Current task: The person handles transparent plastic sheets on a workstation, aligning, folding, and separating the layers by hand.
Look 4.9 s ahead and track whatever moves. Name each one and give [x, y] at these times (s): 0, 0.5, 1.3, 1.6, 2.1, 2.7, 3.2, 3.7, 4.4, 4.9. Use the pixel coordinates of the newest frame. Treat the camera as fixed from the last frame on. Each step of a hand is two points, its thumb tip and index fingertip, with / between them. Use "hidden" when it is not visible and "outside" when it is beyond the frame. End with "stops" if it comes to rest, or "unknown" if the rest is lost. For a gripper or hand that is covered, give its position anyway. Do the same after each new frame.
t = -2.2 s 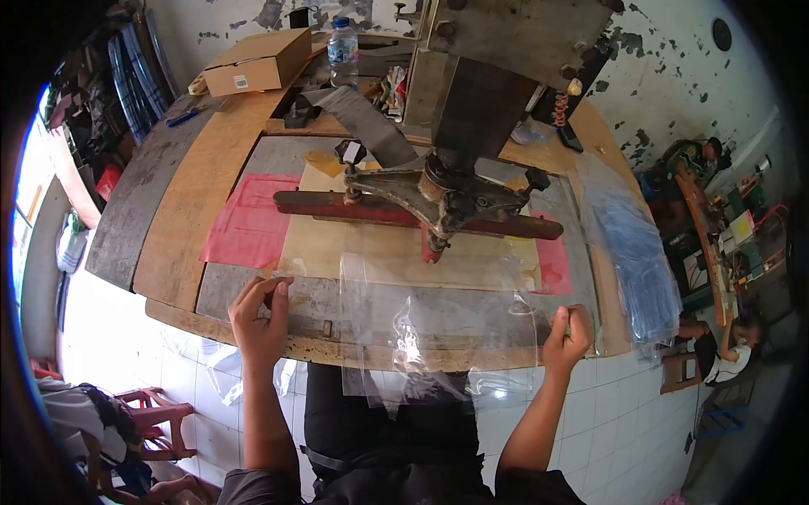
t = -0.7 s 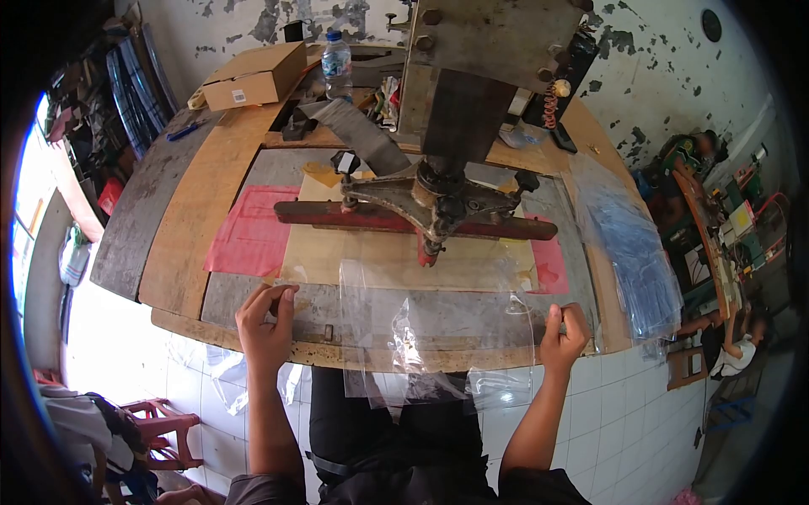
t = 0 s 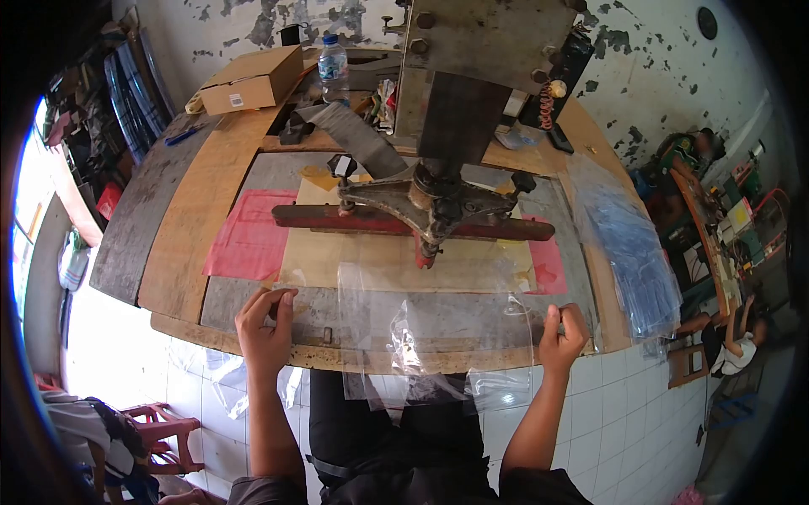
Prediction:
left hand: [287, 295]/[290, 292] [287, 295]/[289, 291] [287, 297]/[290, 292] [288, 295]/[290, 291] [287, 295]/[290, 291] [288, 293]/[290, 290] [286, 295]/[289, 291] [289, 297]/[289, 295] [290, 300]/[291, 297] [333, 260]/[325, 256]
right hand: [551, 305]/[556, 323] [553, 306]/[554, 322] [551, 306]/[555, 323] [552, 306]/[555, 323] [555, 305]/[554, 321] [553, 305]/[556, 322] [553, 305]/[556, 323] [552, 306]/[557, 325] [536, 300]/[541, 308] [511, 256]/[511, 258]

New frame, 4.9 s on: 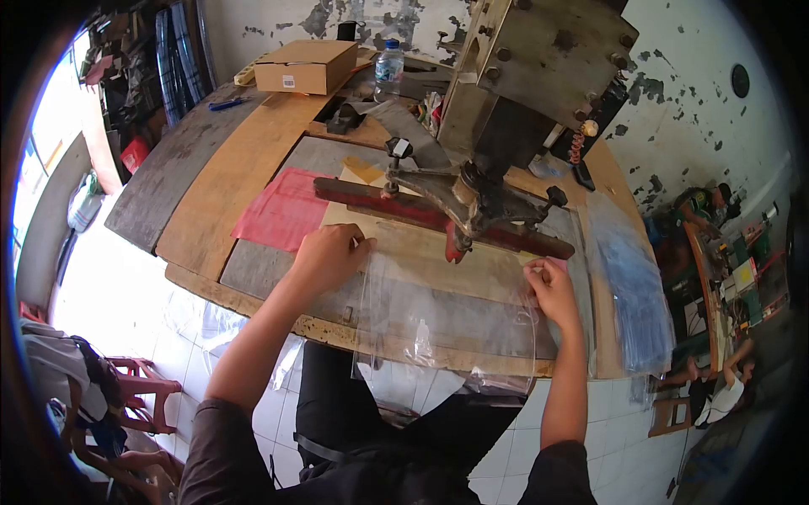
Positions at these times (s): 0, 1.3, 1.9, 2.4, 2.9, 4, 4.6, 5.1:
clear plastic sheet: [446, 316] [442, 324] [444, 329] [440, 337] [443, 333] [454, 340] [431, 340] [429, 341]
left hand: [369, 244]/[360, 240] [377, 242]/[363, 244] [375, 246]/[361, 252] [361, 282]/[356, 272] [360, 287]/[357, 249] [357, 290]/[353, 284] [357, 285]/[347, 259] [355, 288]/[355, 251]
right hand: [527, 271]/[527, 273] [535, 279]/[537, 272] [535, 285]/[537, 278] [535, 317]/[542, 307] [542, 315]/[549, 304] [544, 327]/[556, 319] [538, 312]/[545, 303] [537, 311]/[543, 304]

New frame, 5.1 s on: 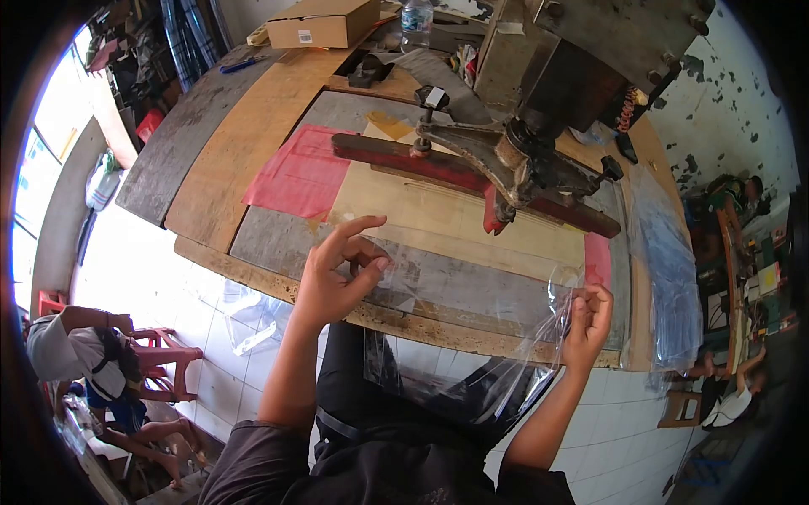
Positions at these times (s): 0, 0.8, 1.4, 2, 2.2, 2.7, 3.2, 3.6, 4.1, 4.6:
clear plastic sheet: [460, 328] [458, 329] [457, 330] [459, 329] [460, 329] [494, 347] [493, 348] [494, 349] [500, 361] [500, 362]
left hand: [377, 262]/[378, 220] [385, 274]/[400, 241] [382, 277]/[405, 231] [386, 273]/[401, 227] [408, 283]/[419, 247] [494, 286]/[498, 280] [492, 275]/[501, 270] [498, 274]/[504, 264] [549, 297]/[551, 285] [561, 294]/[559, 289]
right hand: [579, 297]/[585, 288] [575, 303]/[583, 292] [572, 304]/[582, 292] [570, 305]/[582, 293] [570, 307]/[583, 293] [571, 318]/[586, 304] [569, 318]/[584, 303] stops

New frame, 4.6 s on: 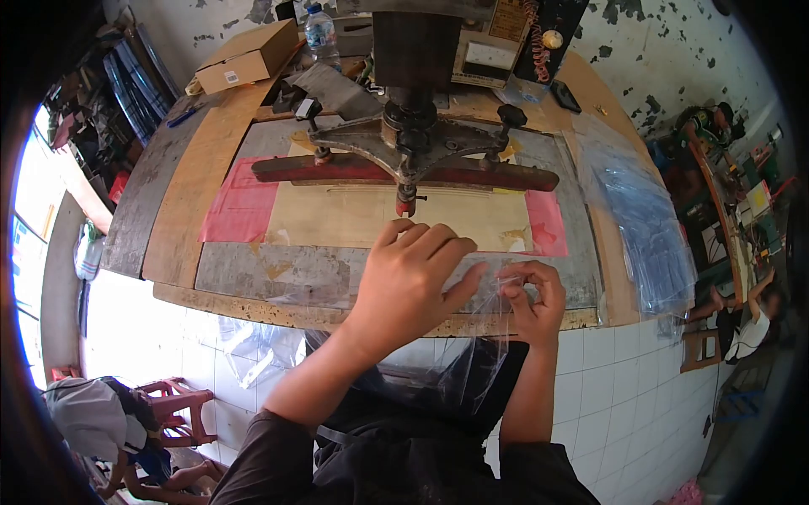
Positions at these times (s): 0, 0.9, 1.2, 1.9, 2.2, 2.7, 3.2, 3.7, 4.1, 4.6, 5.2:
clear plastic sheet: [430, 341] [426, 315] [417, 309] [399, 306] [398, 313] [380, 338] [358, 343] [345, 349] [347, 351] [344, 353] [353, 351]
left hand: [470, 259]/[464, 254] [372, 230]/[377, 218] [275, 227]/[283, 213] [309, 261]/[303, 253] [304, 266]/[299, 250] [290, 331]/[282, 295] [270, 330]/[266, 317] [256, 354]/[261, 334] [248, 349]/[258, 333] [260, 388]/[258, 348] [243, 333]/[262, 331]
right hand: [503, 286]/[518, 266] [523, 264]/[529, 252] [529, 253]/[532, 245] [521, 261]/[523, 250] [514, 287]/[524, 247] [490, 343]/[509, 290] [477, 342]/[487, 300] [464, 354]/[482, 317] [470, 355]/[486, 325] [455, 381]/[453, 346] [476, 334]/[475, 320]

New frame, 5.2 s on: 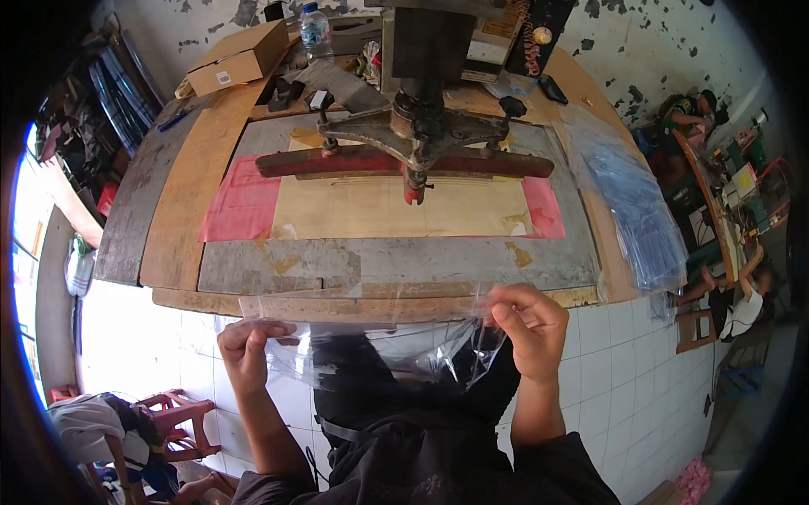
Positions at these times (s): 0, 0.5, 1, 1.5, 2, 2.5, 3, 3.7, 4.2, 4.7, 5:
clear plastic sheet: [377, 336] [376, 332] [381, 344] [383, 334] [379, 331] [386, 329] [393, 349] [415, 346] [415, 356] [411, 352] [397, 350]
left hand: [259, 329]/[277, 326] [266, 316]/[259, 286] [269, 328]/[263, 309] [279, 312]/[275, 296] [280, 302]/[280, 286] [283, 301]/[282, 282] [402, 382]/[386, 319] [405, 349]/[390, 322] [405, 354]/[398, 343] [388, 337]/[382, 326] [362, 330]/[356, 308]
right hand: [496, 308]/[494, 295] [484, 309]/[497, 275] [477, 311]/[482, 274] [484, 284]/[486, 266] [483, 302]/[468, 296] [492, 284]/[477, 284] [418, 354]/[426, 318] [436, 346]/[439, 325] [435, 347]/[436, 338] [433, 360]/[438, 327] [433, 363]/[428, 319]

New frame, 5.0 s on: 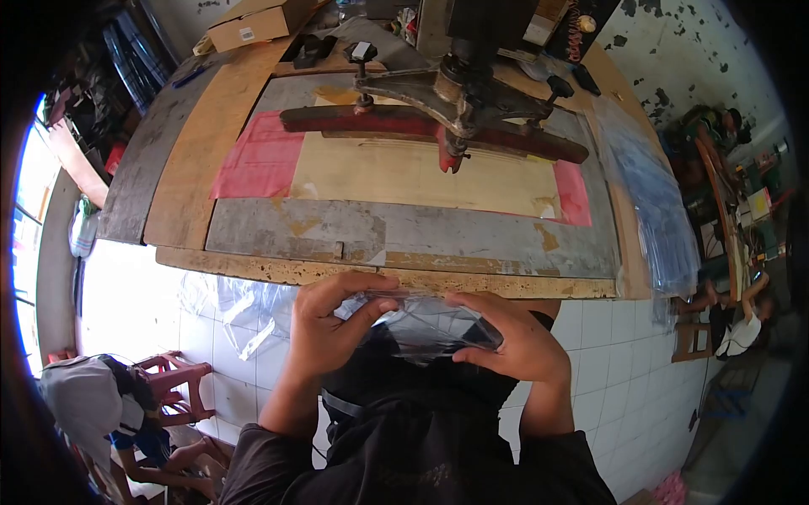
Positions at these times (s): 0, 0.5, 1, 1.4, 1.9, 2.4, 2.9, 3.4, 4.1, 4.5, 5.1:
clear plastic sheet: [423, 326] [428, 323] [427, 326] [429, 323] [420, 326] [412, 324] [428, 291] [437, 285] stops
left hand: [388, 302]/[384, 277] [384, 297]/[383, 271] [375, 288]/[377, 260] [353, 276]/[357, 255] [329, 291]/[327, 268] [327, 307]/[313, 285] [349, 243]/[349, 235] [367, 244]/[373, 227] [366, 244]/[375, 221] [364, 247]/[370, 228] [361, 249]/[367, 233]
right hand: [458, 342]/[459, 295] [492, 345]/[487, 317] [499, 353]/[502, 313] [497, 367]/[493, 310] [498, 388]/[490, 318] [506, 334]/[507, 308] [513, 308]/[521, 264] [521, 263]/[522, 250] stops

